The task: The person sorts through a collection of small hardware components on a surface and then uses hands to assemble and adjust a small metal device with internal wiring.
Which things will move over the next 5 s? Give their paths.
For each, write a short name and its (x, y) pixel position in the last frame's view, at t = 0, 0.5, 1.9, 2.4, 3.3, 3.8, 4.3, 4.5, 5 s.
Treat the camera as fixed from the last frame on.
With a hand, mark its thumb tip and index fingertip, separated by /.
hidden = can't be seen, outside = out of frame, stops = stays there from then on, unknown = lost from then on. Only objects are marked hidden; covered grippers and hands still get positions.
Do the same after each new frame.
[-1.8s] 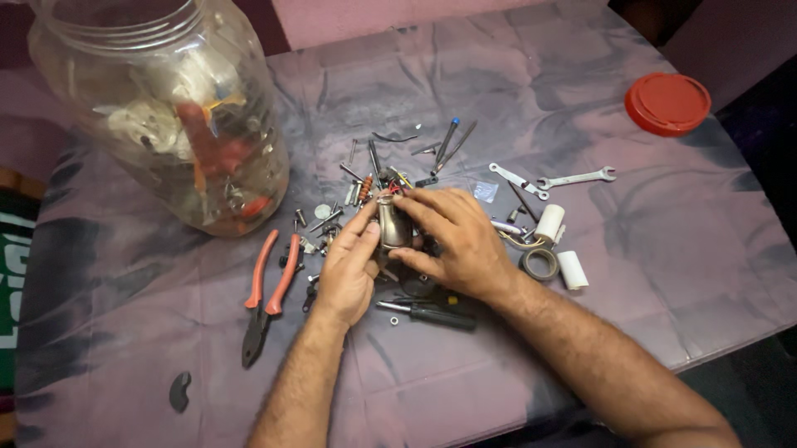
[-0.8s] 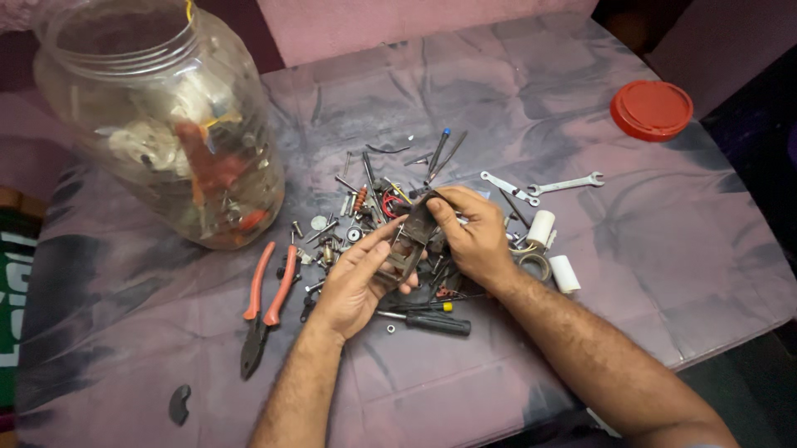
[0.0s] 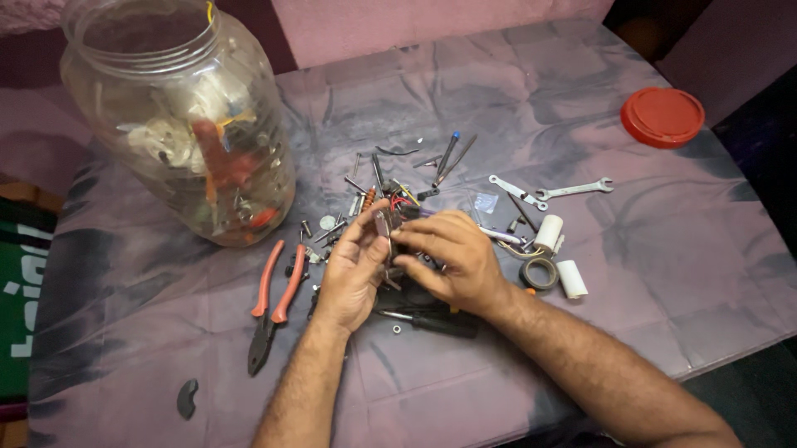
left hand: (384, 239)/(385, 204) (402, 249)/(384, 206) (405, 253)/(380, 209) (404, 253)/(382, 209) (407, 254)/(388, 209) (407, 256)/(391, 213) (405, 251)/(388, 207) (402, 249)/(386, 206) (407, 256)/(394, 211)
right hand: (403, 261)/(401, 231) (434, 220)/(441, 199) (425, 222)/(424, 206) (425, 224)/(429, 212) (425, 222)/(427, 220) (425, 222)/(425, 227) (419, 234)/(425, 225) (425, 245)/(414, 236) (426, 223)/(428, 220)

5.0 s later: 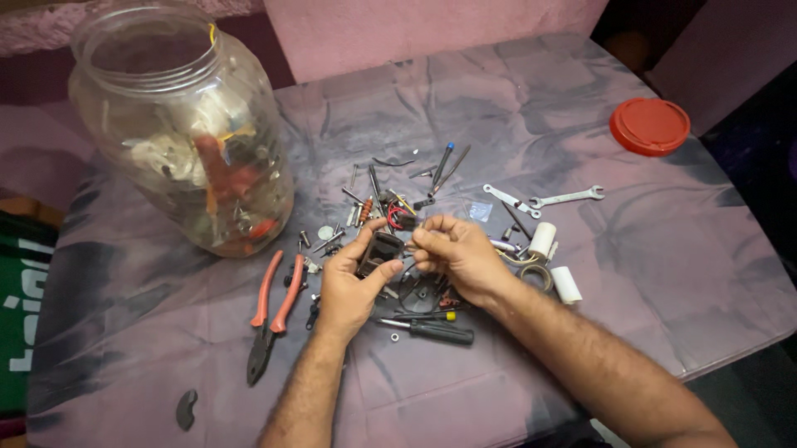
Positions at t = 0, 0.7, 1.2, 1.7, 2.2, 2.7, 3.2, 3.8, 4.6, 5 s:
thin black metal rod: hidden hidden hidden hidden hidden (426, 225) (419, 219) (431, 217) (417, 213) (411, 220)
left hand: (402, 265)/(388, 221) (394, 258)/(378, 215) (394, 256)/(378, 217) (389, 252)/(373, 217) (394, 256)/(379, 217) (396, 261)/(384, 225) (398, 260)/(377, 214) (390, 252)/(368, 218) (372, 243)/(396, 232) (373, 245)/(395, 229)
right hand: (420, 232)/(422, 229) (411, 245)/(408, 229) (408, 247)/(406, 246) (413, 240)/(404, 235) (409, 248)/(406, 234) (412, 237)/(413, 250) (412, 240)/(404, 236) (416, 240)/(425, 196) (392, 282)/(395, 219) (386, 282)/(391, 222)

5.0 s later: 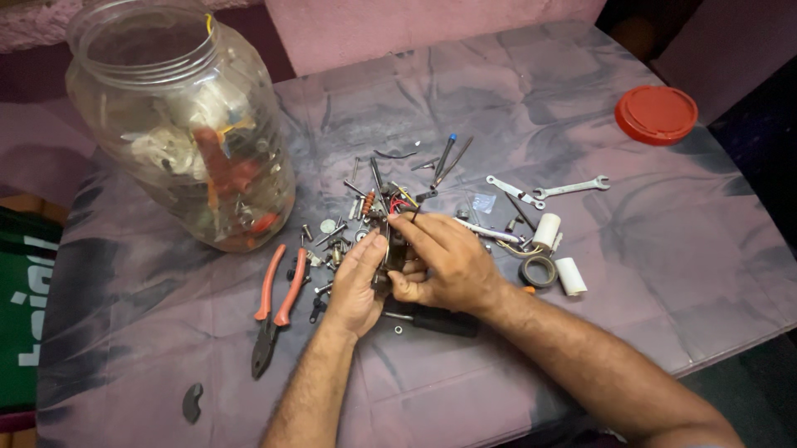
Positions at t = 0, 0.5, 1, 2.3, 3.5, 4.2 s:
small hinged metal device: (391, 250) (391, 252) (389, 252) (383, 231) stops
left hand: (377, 238)/(399, 222) (375, 236)/(397, 224) (373, 237)/(393, 224) (389, 242)/(375, 211) (396, 243)/(372, 210) (397, 244)/(372, 210)
right hand: (391, 276)/(396, 215) (393, 271)/(392, 216) (398, 262)/(391, 217) (431, 219)/(430, 197) (417, 231)/(414, 221) (412, 237)/(410, 227)

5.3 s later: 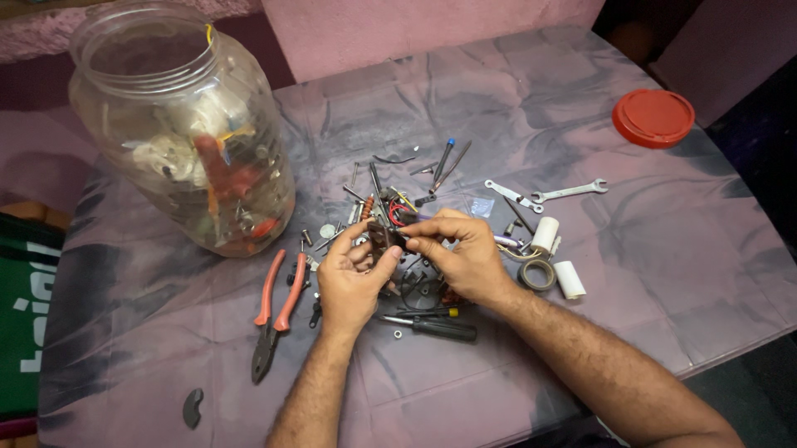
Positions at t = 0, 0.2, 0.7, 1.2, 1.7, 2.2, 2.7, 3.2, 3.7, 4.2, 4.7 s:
left hand: (396, 251)/(376, 221) (397, 254)/(380, 222) (371, 239)/(361, 217) (374, 242)/(373, 218) (395, 256)/(402, 239) (384, 245)/(368, 223) (394, 250)/(372, 223) (397, 251)/(375, 223) (398, 251)/(376, 222) (397, 251)/(375, 223) (402, 256)/(381, 224)
right hand: (412, 246)/(406, 231) (415, 245)/(408, 232) (417, 240)/(415, 221) (410, 244)/(407, 228) (437, 218)/(432, 208) (432, 223)/(433, 208) (413, 239)/(415, 223) (411, 243)/(411, 228) (413, 244)/(412, 230) (411, 245)/(411, 231) (416, 239)/(414, 223)

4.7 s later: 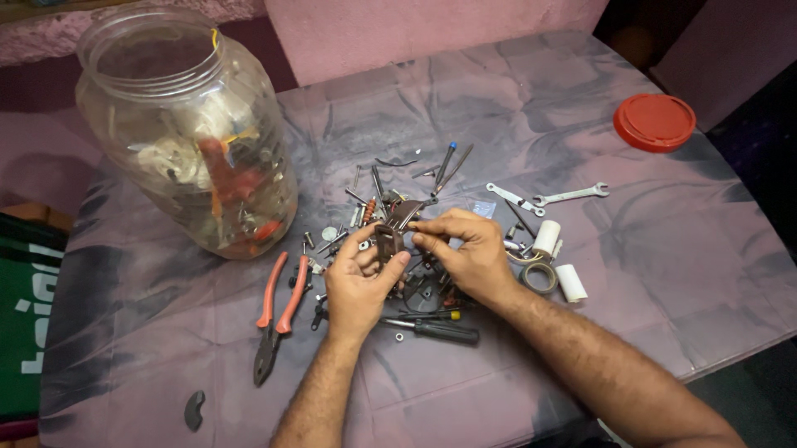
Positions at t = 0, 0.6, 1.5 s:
right hand: (417, 240)/(416, 225) (413, 247)/(412, 232) (438, 237)/(419, 233)

